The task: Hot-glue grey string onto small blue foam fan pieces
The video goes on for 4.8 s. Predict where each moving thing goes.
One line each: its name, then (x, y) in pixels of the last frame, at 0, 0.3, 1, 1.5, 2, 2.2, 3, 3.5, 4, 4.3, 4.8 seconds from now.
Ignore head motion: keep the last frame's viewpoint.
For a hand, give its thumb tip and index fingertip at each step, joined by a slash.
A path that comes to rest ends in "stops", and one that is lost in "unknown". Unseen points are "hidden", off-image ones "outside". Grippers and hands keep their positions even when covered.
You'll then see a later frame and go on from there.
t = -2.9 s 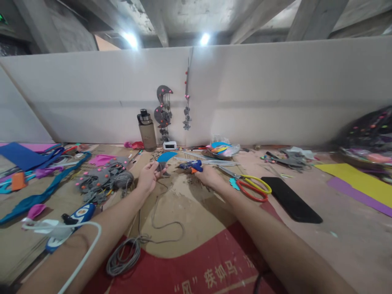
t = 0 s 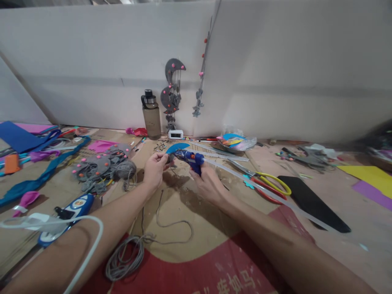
blue hot glue gun: (193, 159) (194, 158) (205, 154) (216, 166) stops
blue and grey foam fan piece: (175, 149) (174, 149) (173, 147) (176, 147) (179, 146) (179, 146) (181, 147) (183, 148) stops
left hand: (169, 154)/(167, 157) (168, 153)/(166, 156) (167, 152)/(164, 155) (169, 152)/(167, 152) (171, 150)/(169, 151) (171, 151)/(170, 151) stops
right hand: (191, 169)/(189, 162) (192, 169)/(191, 163) (199, 165)/(199, 164) (187, 162)/(192, 158) (177, 156)/(177, 159) (180, 155)/(180, 158) (185, 153)/(184, 155) (188, 152)/(186, 155) stops

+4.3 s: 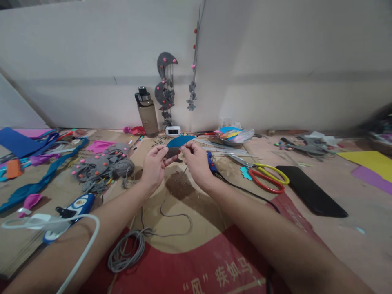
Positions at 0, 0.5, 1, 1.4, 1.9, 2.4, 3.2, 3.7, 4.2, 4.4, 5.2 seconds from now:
left hand: (168, 148)/(167, 149) (169, 148)/(168, 147) (167, 147)/(168, 146) (168, 146)/(171, 145) (171, 147)/(170, 145) (167, 146)/(165, 146) (167, 147)/(168, 144) (166, 145)/(164, 145) (175, 151)/(169, 149) (178, 155)/(172, 151) (174, 150)/(172, 150)

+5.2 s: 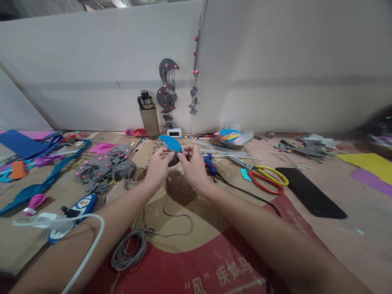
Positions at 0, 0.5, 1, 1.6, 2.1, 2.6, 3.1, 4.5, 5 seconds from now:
blue hot glue gun: (208, 162) (208, 162) (208, 162) (208, 162) (208, 162) (208, 162) (208, 162) hidden (200, 161)
blue and grey foam fan piece: (173, 145) (173, 146) (174, 145) (166, 145) (158, 148) (153, 147) (152, 147) (169, 146) (167, 146)
length of grey string: (174, 216) (175, 215) (175, 214) (177, 215) (164, 235) (151, 204) (151, 205) (154, 205) (153, 211)
left hand: (176, 152)/(173, 152) (176, 153)/(173, 155) (176, 152)/(173, 153) (165, 150)/(163, 151) (158, 152)/(157, 152) (155, 151)/(154, 150) (154, 151)/(152, 153) (170, 150)/(168, 150) (167, 150)/(166, 151)
right hand: (180, 154)/(184, 149) (182, 152)/(180, 155) (182, 152)/(184, 149) (179, 157)/(178, 154) (159, 191)/(156, 196) (154, 248)/(155, 241) (159, 255)/(158, 243) unknown

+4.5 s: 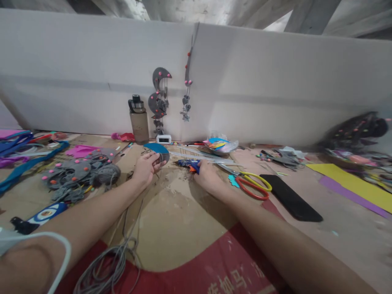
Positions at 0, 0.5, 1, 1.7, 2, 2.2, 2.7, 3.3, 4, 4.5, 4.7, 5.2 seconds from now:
blue hot glue gun: hidden (189, 167) (192, 165) (189, 159) (188, 160) stops
left hand: (159, 155)/(157, 155) (156, 154)/(155, 156) (159, 155)/(156, 156) (159, 155)/(156, 159) (162, 156)/(158, 160) (164, 156)/(161, 159) (164, 157)/(162, 159) (166, 158)/(164, 159) (166, 158)/(164, 159) (166, 158)/(164, 159) (165, 158)/(164, 159) (164, 157)/(161, 158)

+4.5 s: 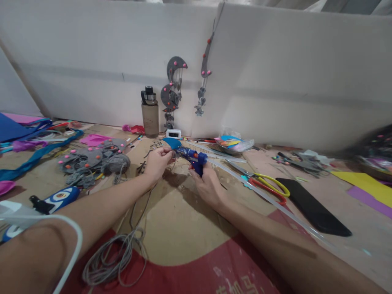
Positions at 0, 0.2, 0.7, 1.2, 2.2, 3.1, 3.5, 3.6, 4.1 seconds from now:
blue hot glue gun: (195, 158) (196, 158) (198, 157) (201, 156) (198, 158) (198, 158) (207, 155) (211, 155) (200, 158)
right hand: (192, 168)/(191, 162) (193, 168)/(192, 162) (194, 167)/(194, 162) (196, 166)/(197, 160) (194, 168)/(193, 162) (193, 168)/(193, 164) (201, 162)/(200, 160) (203, 161)/(202, 159) (202, 162)/(203, 168)

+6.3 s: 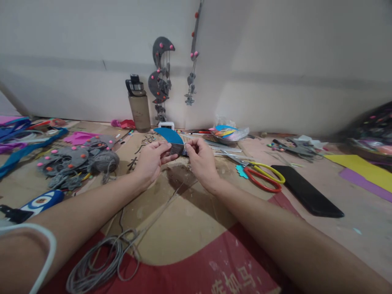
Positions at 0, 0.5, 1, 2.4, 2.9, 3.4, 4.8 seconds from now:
blue and grey foam fan piece: (171, 137) (172, 139) (173, 140) (174, 140) (173, 143) (174, 143) (184, 144)
right hand: (188, 144)/(187, 146) (188, 144)/(186, 147) (186, 145)/(187, 147) (186, 143)/(187, 149) (183, 144)/(183, 150) (181, 147)/(182, 152) (180, 154)/(175, 152)

